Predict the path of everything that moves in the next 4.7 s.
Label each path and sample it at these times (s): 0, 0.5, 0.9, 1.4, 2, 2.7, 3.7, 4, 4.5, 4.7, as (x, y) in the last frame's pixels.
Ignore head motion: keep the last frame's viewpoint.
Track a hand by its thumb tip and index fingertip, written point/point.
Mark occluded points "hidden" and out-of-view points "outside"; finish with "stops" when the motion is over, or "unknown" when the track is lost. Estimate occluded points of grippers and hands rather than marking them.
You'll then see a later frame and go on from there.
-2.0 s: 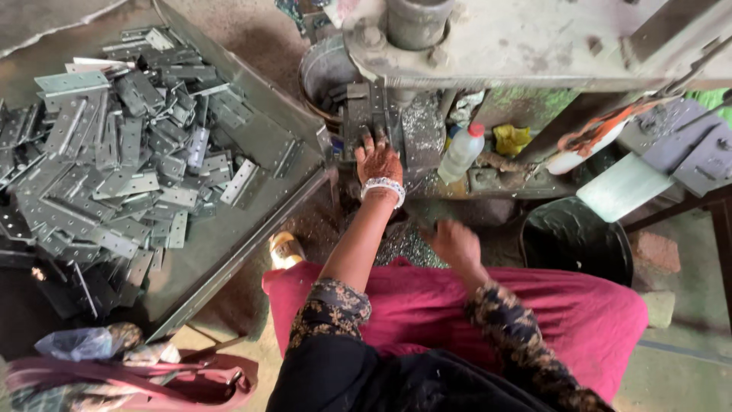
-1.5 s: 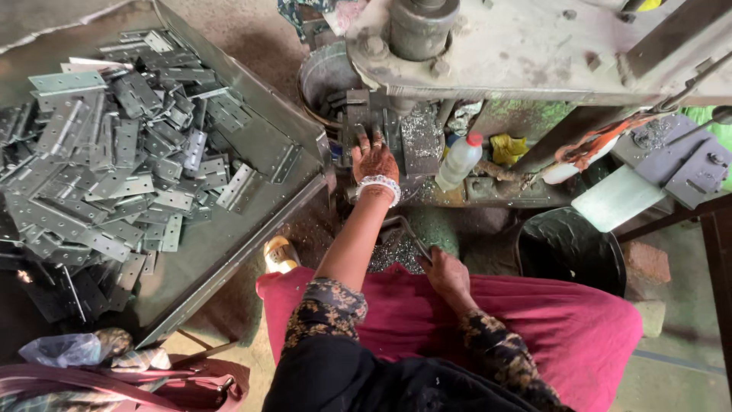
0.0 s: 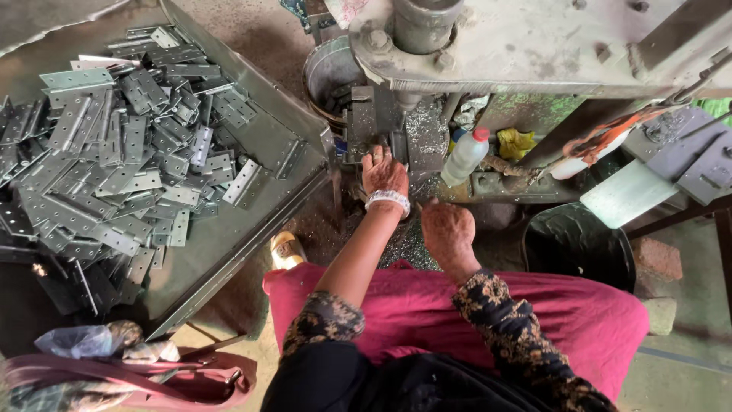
bent metal lever handle: (417, 207) (425, 225) (424, 226) (425, 237) (420, 222) (446, 244) (425, 236) (426, 243) (425, 241) (428, 225)
steel hinge with holes: (387, 142) (385, 127) (381, 114) (382, 111) hidden hidden hidden hidden hidden hidden
shiny steel hinge with holes: (242, 182) (242, 182) (242, 182) (242, 182) (241, 170) (353, 215) (383, 138) (384, 139) (383, 129) (381, 120)
left hand: (395, 178)/(391, 172) (393, 162)/(391, 159) (389, 154)/(387, 147) (394, 147)/(387, 137) (257, 175)/(248, 159) (350, 218)/(353, 204) (393, 170)/(392, 165) (397, 165)/(388, 153) (394, 160)/(390, 142) (388, 155)/(387, 140)
right hand: (430, 218)/(437, 209) (425, 241)/(443, 236) (426, 244)/(442, 244) (423, 245)/(438, 242) (426, 230)/(441, 223) (356, 234)/(353, 229) (425, 247)/(440, 246) (423, 245)/(438, 241) stops

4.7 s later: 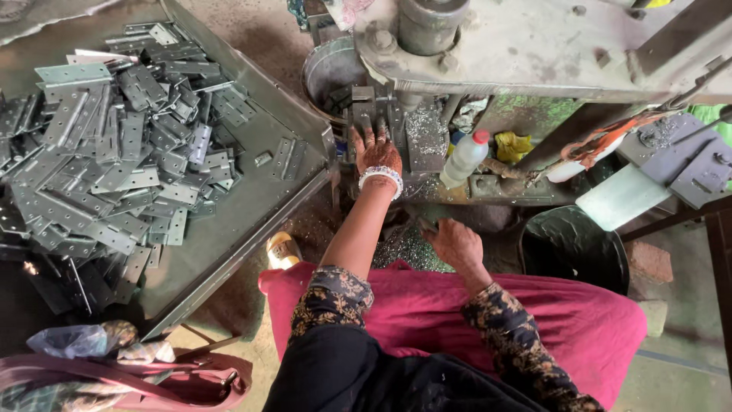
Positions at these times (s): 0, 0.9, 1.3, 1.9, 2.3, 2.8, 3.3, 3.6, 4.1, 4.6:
bent metal lever handle: (426, 225) (423, 237) (418, 215) (418, 213) (423, 243) (423, 242) (424, 229) (425, 241) (426, 227) (429, 227)
shiny steel hinge with holes: (381, 121) (383, 116) (392, 152) (385, 158) (388, 143) (385, 131) (383, 122) (383, 127) (381, 115) hidden
left hand: (387, 156)/(386, 141) (388, 143)/(385, 129) (403, 177)/(384, 151) (406, 177)/(391, 158) (403, 165)/(388, 153) (387, 166)/(387, 155) (393, 155)/(389, 139) (389, 154)/(385, 148) (388, 152)/(386, 146) (352, 171)/(347, 153)
right hand: (423, 244)/(436, 240) (420, 243)/(437, 243) (434, 229)/(440, 222) (435, 221)/(437, 207) (428, 255)/(441, 250) (421, 247)/(437, 244) (422, 248)/(441, 246) (422, 246)/(438, 246) (424, 244)/(440, 246) (433, 238)/(448, 233)

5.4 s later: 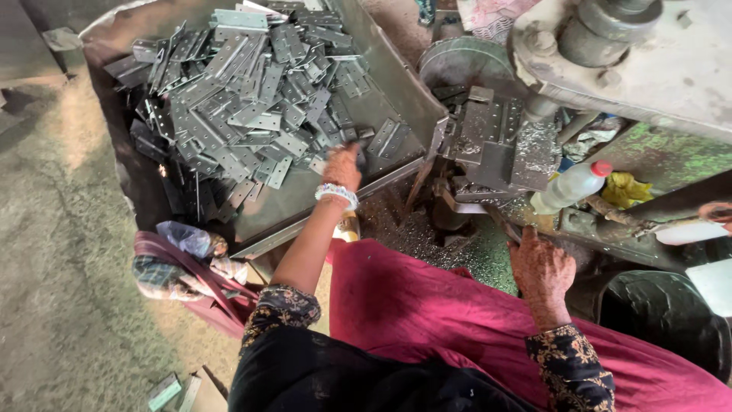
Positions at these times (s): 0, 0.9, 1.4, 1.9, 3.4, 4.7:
bent metal lever handle: (506, 224) (504, 232) (504, 233) (503, 235) (493, 255) (501, 224)
steel hinge with holes: (318, 165) (315, 157) (320, 163) (314, 156) (492, 142) (484, 177)
left hand: (351, 161)/(355, 150) (354, 166)/(319, 144) (366, 172)/(328, 150) (333, 166)/(330, 162) (491, 169)/(490, 155) (484, 191)/(487, 181)
right hand: (507, 243)/(528, 238) (507, 247)/(526, 246) (508, 250)/(526, 244) (504, 248)/(523, 240) (490, 266)/(507, 266) (516, 244)/(522, 235)

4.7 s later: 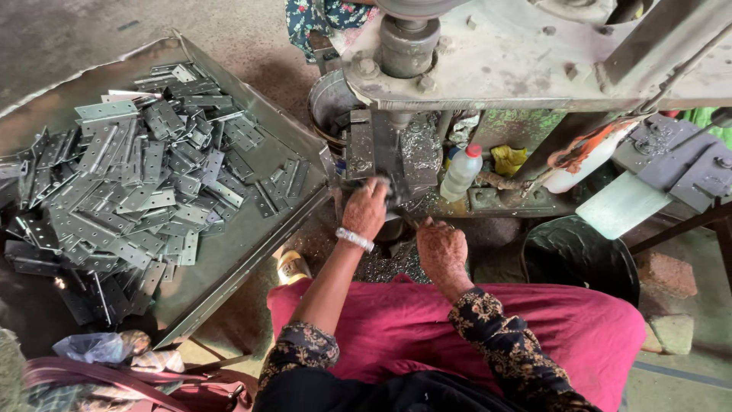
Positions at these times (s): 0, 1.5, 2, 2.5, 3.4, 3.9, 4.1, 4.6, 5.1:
bent metal lever handle: (411, 222) (424, 244) (424, 248) (425, 255) (412, 213) (418, 222) (414, 222) (423, 241) (423, 251)
steel hinge with holes: (382, 185) (381, 144) (381, 147) (380, 135) hidden hidden hidden hidden hidden
dark steel hinge with holes: (264, 199) (264, 199) (264, 199) (264, 199) (265, 206) (380, 163) (386, 173) (384, 158) (382, 158)
left hand: (387, 198)/(387, 188) (387, 173)/(385, 163) (389, 173)/(384, 157) (394, 163)/(390, 149) (257, 207)/(256, 201) (387, 181)/(385, 153) (391, 202)/(387, 192) (395, 180)/(385, 171) (384, 186)/(385, 173)
right hand: (429, 236)/(431, 225) (421, 261)/(440, 258) (421, 261)/(438, 259) (424, 262)/(439, 256) (421, 224)/(435, 213) (434, 231)/(438, 217) (433, 228)/(437, 225) (432, 255)/(442, 255) (421, 261)/(437, 260)

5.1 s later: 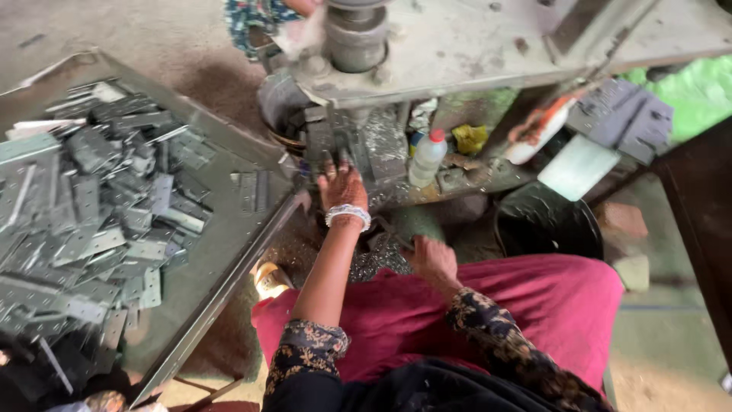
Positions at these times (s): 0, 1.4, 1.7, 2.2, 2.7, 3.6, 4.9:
bent metal lever handle: (401, 241) (385, 240) (378, 232) (380, 230) (391, 226) (399, 207) (391, 222)
dark steel hinge with holes: (345, 154) (328, 149) (327, 144) (333, 148) (342, 139) (334, 161) (346, 167)
left hand: (353, 183)/(351, 169) (335, 168)/(330, 150) (335, 167)/(331, 149) (340, 171)/(334, 150) (350, 162)/(346, 147) (343, 174)/(333, 167) (362, 181)/(348, 162)
right hand: (401, 252)/(417, 249) (391, 251)/(392, 253) (381, 242)/(385, 247) (388, 248)/(394, 249) (392, 239)/(410, 236) (384, 235)/(388, 235) (392, 236)/(404, 226)

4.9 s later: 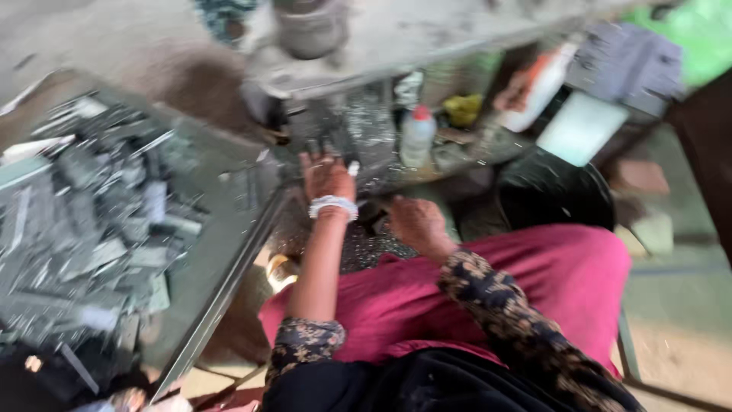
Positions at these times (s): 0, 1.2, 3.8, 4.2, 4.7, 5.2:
bent metal lever handle: (385, 207) (399, 230) hidden hidden (378, 192) (400, 212)
dark steel hinge with holes: (332, 154) (326, 139) hidden hidden hidden hidden
gray steel hinge with holes: (252, 187) (252, 187) hidden (331, 165) (338, 154) (339, 142)
left hand: (350, 167)/(334, 150) (347, 159)/(338, 143) (334, 161)/(318, 156) (339, 184)/(328, 174) (352, 168)/(343, 156) (358, 163)/(344, 150)
right hand: (388, 221)/(399, 209) (397, 237)/(415, 232) (361, 200)/(371, 190) (381, 213)/(389, 191) (394, 213)/(399, 203) (410, 222)/(420, 216)

